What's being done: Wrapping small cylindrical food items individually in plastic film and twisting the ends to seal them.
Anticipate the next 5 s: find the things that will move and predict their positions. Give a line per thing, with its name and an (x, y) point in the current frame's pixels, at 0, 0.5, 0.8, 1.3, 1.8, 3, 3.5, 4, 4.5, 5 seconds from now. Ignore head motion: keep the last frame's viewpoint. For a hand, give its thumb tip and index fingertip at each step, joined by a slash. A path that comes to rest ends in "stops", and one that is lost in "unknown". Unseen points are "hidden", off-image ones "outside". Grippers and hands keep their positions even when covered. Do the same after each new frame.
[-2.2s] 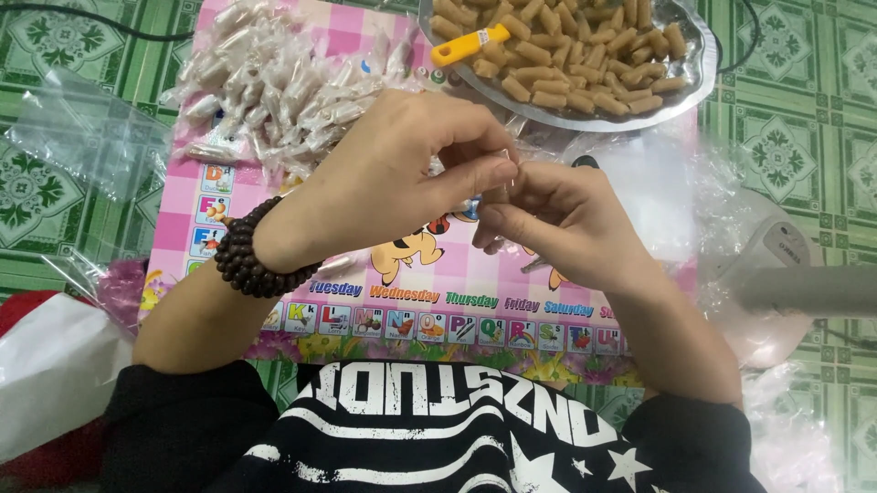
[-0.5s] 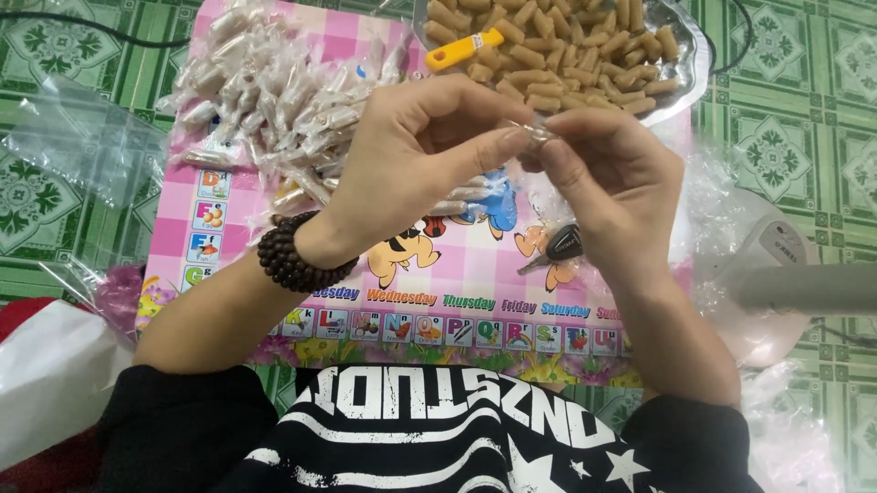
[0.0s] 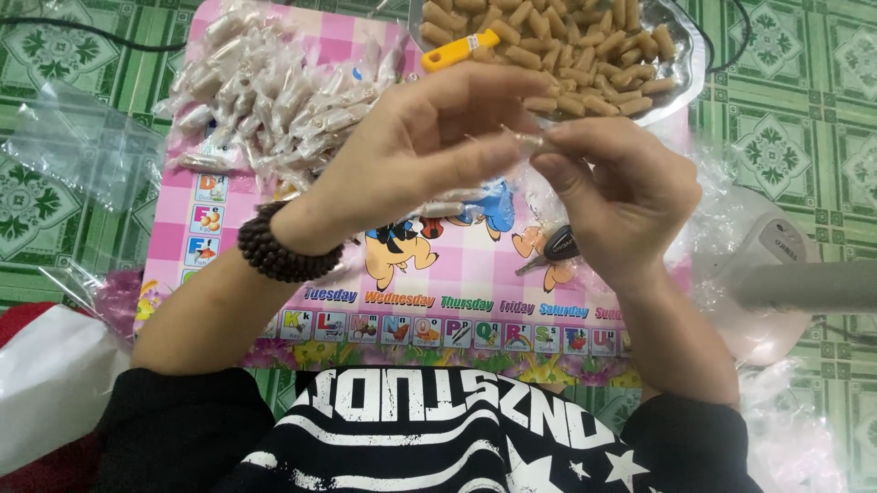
brown candy in clear wrapper: (529, 141) (530, 139) (536, 154) (549, 153) (538, 187) (541, 156) (536, 139) (543, 148) (546, 177) (537, 183)
left hand: (511, 159)/(544, 88) (451, 81)/(543, 141) (515, 164)/(533, 160) (526, 166)/(538, 147) (530, 209)/(533, 177) (532, 168)/(542, 151) (515, 147)/(529, 134) (512, 152)/(526, 138) (512, 186)/(529, 166) (520, 199)/(537, 179)
right hand: (537, 161)/(561, 136) (549, 164)/(559, 130) (553, 174)/(562, 143) (538, 179)/(563, 142) (539, 209)/(566, 183) (544, 183)/(559, 156) (548, 163)/(555, 129) (532, 192)/(565, 106) (555, 234)/(580, 140) (534, 190)/(551, 185)

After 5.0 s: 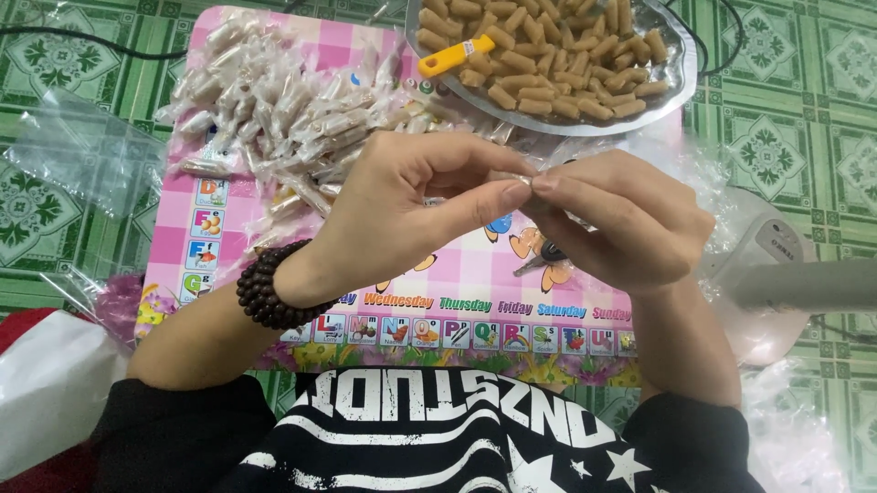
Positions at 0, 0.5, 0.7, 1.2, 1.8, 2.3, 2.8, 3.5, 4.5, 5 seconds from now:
brown candy in clear wrapper: (529, 183) (532, 176) (532, 170) (522, 158) (513, 126) (513, 129) (530, 134) hidden hidden hidden
left hand: (512, 200)/(528, 180) (516, 188)/(528, 167) (519, 189)/(527, 163) (520, 177)/(523, 162) (505, 138)/(511, 130) (509, 134)/(500, 119) (506, 150)/(525, 120) (485, 149)/(484, 133) (497, 140)/(507, 126) (478, 150)/(519, 111)
right hand: (527, 190)/(542, 186) (537, 199)/(552, 167) (553, 190)/(536, 174) (533, 175)/(527, 168) (523, 148)/(528, 114) (540, 130)/(527, 119) (553, 134)/(540, 107) (657, 138)/(653, 106) (701, 179)/(703, 152) (676, 161)/(677, 144)

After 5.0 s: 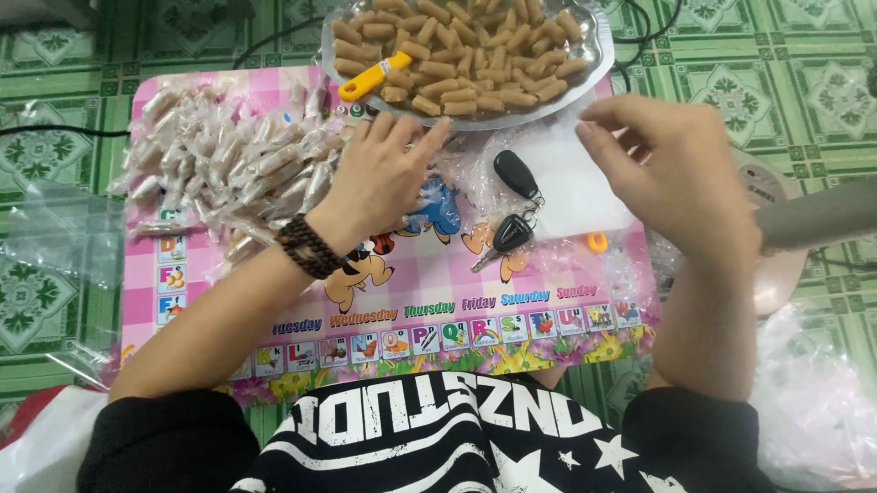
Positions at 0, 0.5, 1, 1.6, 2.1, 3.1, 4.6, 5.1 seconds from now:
clear plastic film sheet: hidden (605, 149) (638, 135) (644, 138) (623, 141) (571, 164) (650, 136) (634, 138)
left hand: (415, 159)/(442, 114) (445, 78)/(444, 72) (476, 88)/(473, 69) (508, 91)/(506, 81) (497, 102)/(504, 85) (537, 104)/(538, 85) (559, 82)/(562, 64) (565, 45)/(562, 21)
right hand: (589, 132)/(587, 115) (614, 134)/(623, 142) (674, 108)/(658, 106) (695, 108)/(663, 73) (667, 112)/(635, 84) (604, 117)/(564, 93) (706, 119)/(688, 76) (688, 118)/(663, 79)

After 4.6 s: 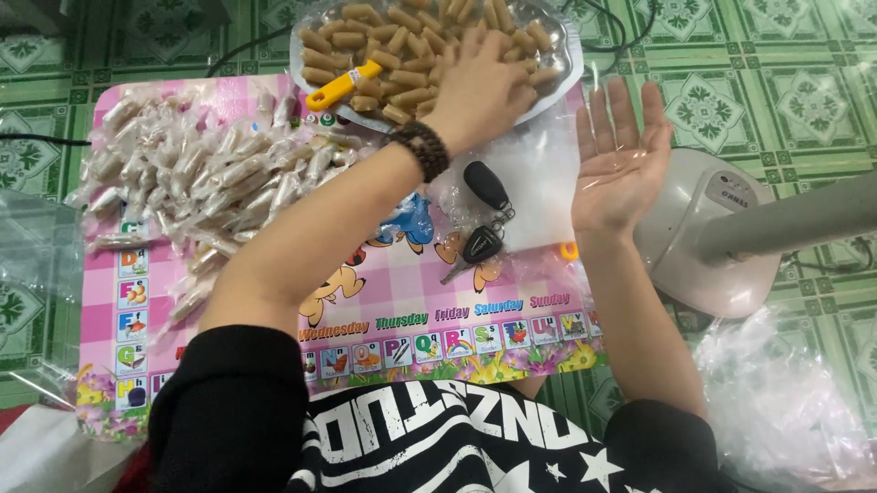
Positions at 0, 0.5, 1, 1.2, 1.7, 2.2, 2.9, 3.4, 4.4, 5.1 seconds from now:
brown cylindrical candy piece: hidden hidden hidden hidden (560, 137) (402, 231) (388, 246) (370, 240) (387, 247) (375, 243)
clear plastic film sheet: (617, 144) (602, 145) (603, 149) (603, 147) (573, 156) (403, 220) (384, 247) (376, 250) (385, 246) (388, 249)
left hand: (530, 90)/(533, 73) (533, 55)/(530, 32) (531, 118)/(540, 101) (530, 101)/(538, 55) (541, 109)/(540, 49) (358, 222)/(375, 203) (364, 257)/(320, 180) (347, 239)/(306, 175) (339, 237)/(331, 207) (361, 250)/(356, 237)
right hand: (668, 128)/(650, 87) (652, 127)/(627, 88) (650, 129)/(626, 94) (648, 127)/(624, 93) (602, 124)/(573, 92) (419, 233)/(408, 199) (409, 232)/(402, 224) (392, 246)/(382, 223) (409, 222)/(403, 228) (416, 224)/(406, 230)

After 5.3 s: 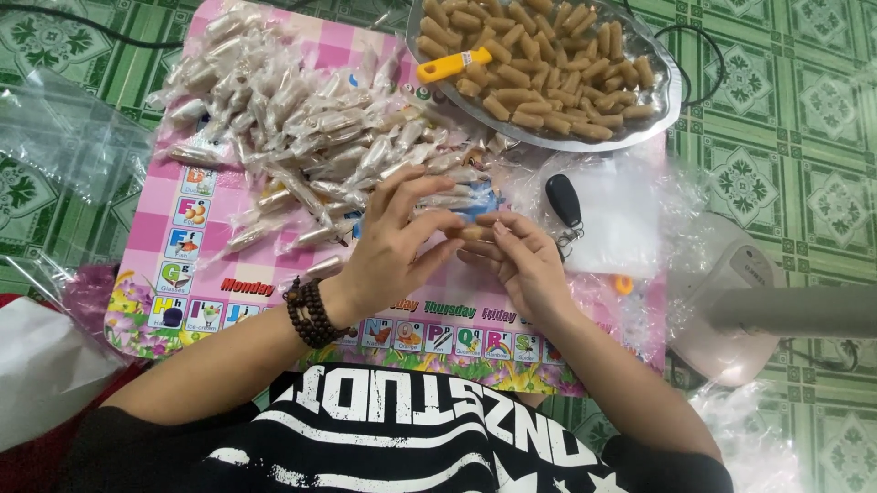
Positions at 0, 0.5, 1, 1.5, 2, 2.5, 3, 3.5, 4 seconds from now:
brown cylindrical candy piece: (471, 233) (469, 240) (475, 245) (467, 243) (479, 250) (475, 241) (472, 237) (467, 230) (475, 240)
left hand: (463, 236)/(463, 223) (472, 242)/(471, 228) (475, 251)/(478, 233) (479, 258)/(473, 211) (442, 198)/(482, 227) (448, 216)/(475, 210) (467, 241)/(465, 196) (458, 234)/(462, 212) (464, 246)/(466, 220)
right hand: (502, 226)/(484, 218) (508, 227)/(480, 217) (505, 226)/(478, 216) (489, 237)/(476, 216) (503, 246)/(493, 213) (493, 236)/(496, 202) (486, 243)/(499, 204) (527, 216)/(520, 193) (479, 253)/(492, 216)

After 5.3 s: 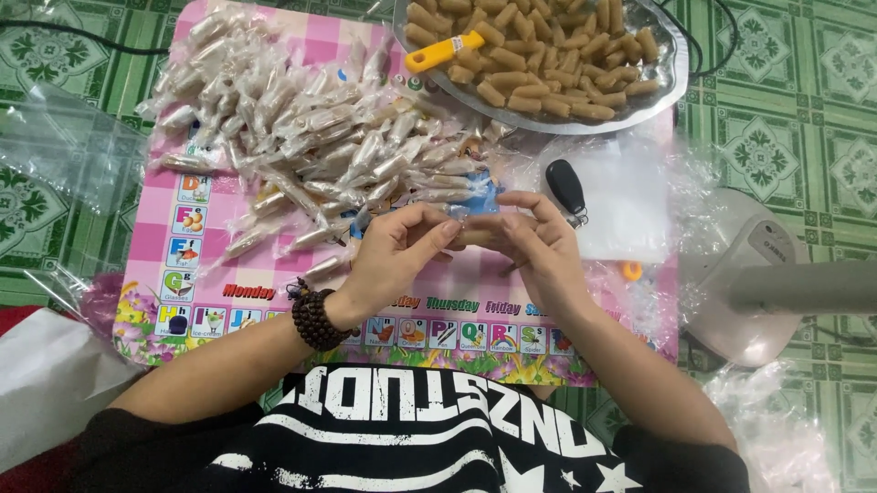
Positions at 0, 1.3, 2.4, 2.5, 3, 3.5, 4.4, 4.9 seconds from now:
left hand: (454, 223)/(460, 230) (433, 199)/(448, 228) (451, 222)/(454, 235) (450, 221)/(453, 236) (444, 215)/(459, 233) (442, 215)/(459, 229) (445, 213)/(459, 210) (444, 217)/(456, 213)
right hand: (506, 220)/(500, 196) (499, 226)/(501, 187) (490, 226)/(484, 224) (492, 225)/(485, 224) (496, 224)/(492, 229) (493, 224)/(492, 224) (495, 230)/(499, 223) (508, 227)/(484, 208)

